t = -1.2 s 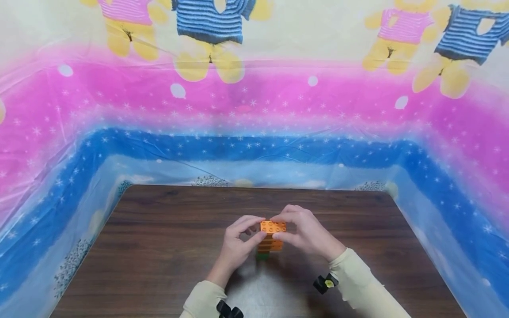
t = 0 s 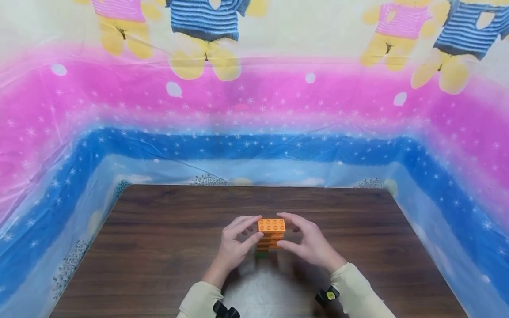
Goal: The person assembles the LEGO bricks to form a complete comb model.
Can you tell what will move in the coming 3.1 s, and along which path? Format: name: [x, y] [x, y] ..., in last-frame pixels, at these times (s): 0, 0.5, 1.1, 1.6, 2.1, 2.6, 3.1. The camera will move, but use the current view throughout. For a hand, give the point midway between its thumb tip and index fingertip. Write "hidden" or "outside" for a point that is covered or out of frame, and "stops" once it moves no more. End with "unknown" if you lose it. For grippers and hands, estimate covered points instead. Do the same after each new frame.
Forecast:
left hand: [256, 223] [254, 218] [253, 213] [251, 211] [254, 215] [255, 222] [255, 225]

